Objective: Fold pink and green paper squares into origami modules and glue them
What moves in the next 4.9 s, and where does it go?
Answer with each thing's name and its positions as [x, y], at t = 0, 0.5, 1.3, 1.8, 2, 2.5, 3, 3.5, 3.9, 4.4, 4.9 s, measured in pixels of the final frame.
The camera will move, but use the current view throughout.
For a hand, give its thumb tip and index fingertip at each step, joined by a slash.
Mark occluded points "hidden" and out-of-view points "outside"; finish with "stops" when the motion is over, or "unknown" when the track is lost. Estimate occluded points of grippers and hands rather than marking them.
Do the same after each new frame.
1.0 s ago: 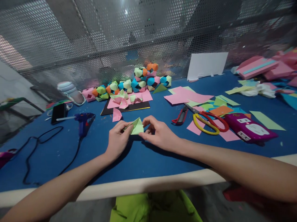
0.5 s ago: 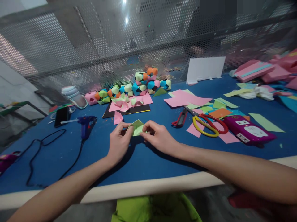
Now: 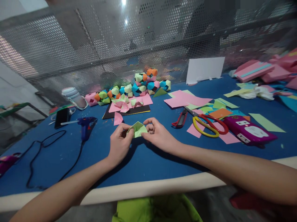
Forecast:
folded light green paper module: [138, 129] [140, 132] [142, 135] [143, 136] [143, 137] [143, 140] [144, 141] [144, 139] [141, 137] [129, 128] [130, 130]
folded pink paper module: [118, 118] [118, 118] [118, 118] [118, 118] [118, 118] [118, 118] [118, 118] [118, 118] [118, 118] [129, 107] [135, 124]
left hand: [133, 129]/[134, 132] [136, 131]/[135, 134] [139, 137]/[134, 139] [141, 138]/[137, 139] [141, 138]/[137, 140] [140, 139]/[137, 141] [141, 139]/[137, 140] [138, 141]/[136, 140] [136, 140]/[135, 138] [126, 131]/[124, 131] [128, 131]/[125, 132]
right hand: [142, 135]/[144, 126] [143, 136]/[145, 138] [144, 133]/[147, 136] [144, 133]/[145, 137] [144, 133]/[149, 139] [142, 133]/[139, 136] [143, 135]/[139, 136] [145, 119]/[143, 123] [122, 119]/[123, 117] [130, 108]/[130, 108] [133, 123]/[136, 123]

